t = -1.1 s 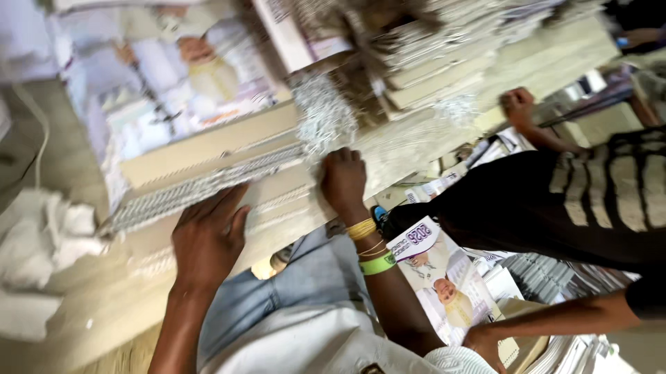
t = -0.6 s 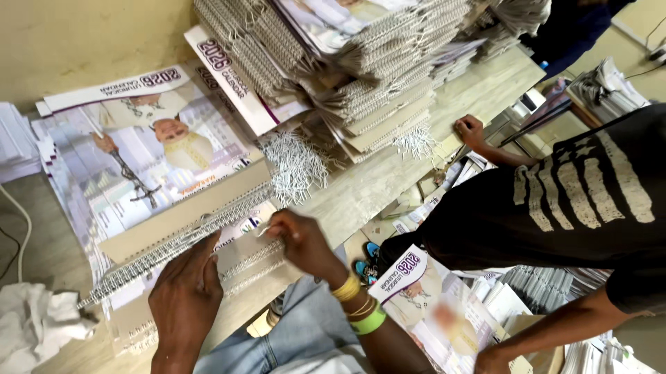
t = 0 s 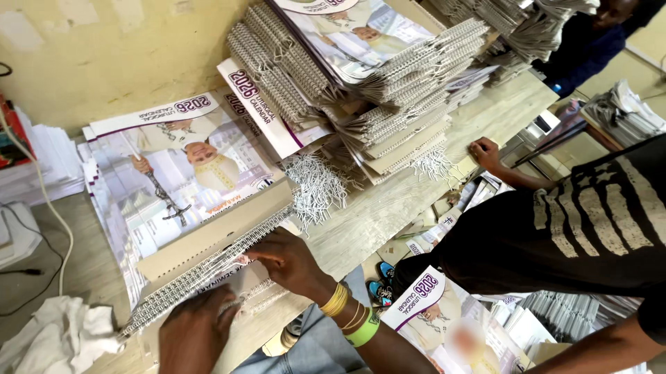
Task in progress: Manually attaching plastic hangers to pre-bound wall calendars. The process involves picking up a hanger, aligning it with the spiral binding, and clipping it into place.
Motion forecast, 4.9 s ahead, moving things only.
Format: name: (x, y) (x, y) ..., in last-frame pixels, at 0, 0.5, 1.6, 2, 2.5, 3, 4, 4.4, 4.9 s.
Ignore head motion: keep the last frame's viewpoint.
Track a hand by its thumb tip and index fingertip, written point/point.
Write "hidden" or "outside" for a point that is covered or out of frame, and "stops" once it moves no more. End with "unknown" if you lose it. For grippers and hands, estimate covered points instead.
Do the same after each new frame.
white calendar hanger: (242, 260) (248, 265) (232, 291) (219, 296) (207, 296) (226, 271) stops
bunch of spiral-bound wall calendars: (185, 197) (183, 200) (182, 213) (172, 221) (173, 217) (160, 196) (152, 198) stops
left hand: (236, 304)/(235, 292) (213, 296)/(218, 288) (205, 306)/(214, 306) (184, 306)/(191, 310) (188, 302)/(193, 305) (222, 284)/(225, 287) (197, 271)/(204, 275) stops
right hand: (261, 254)/(243, 253) (274, 263)/(257, 265) (245, 288)/(240, 290) (233, 290)/(227, 293) (222, 295)/(217, 296) (231, 277)/(226, 275) (221, 267)/(217, 268) stops

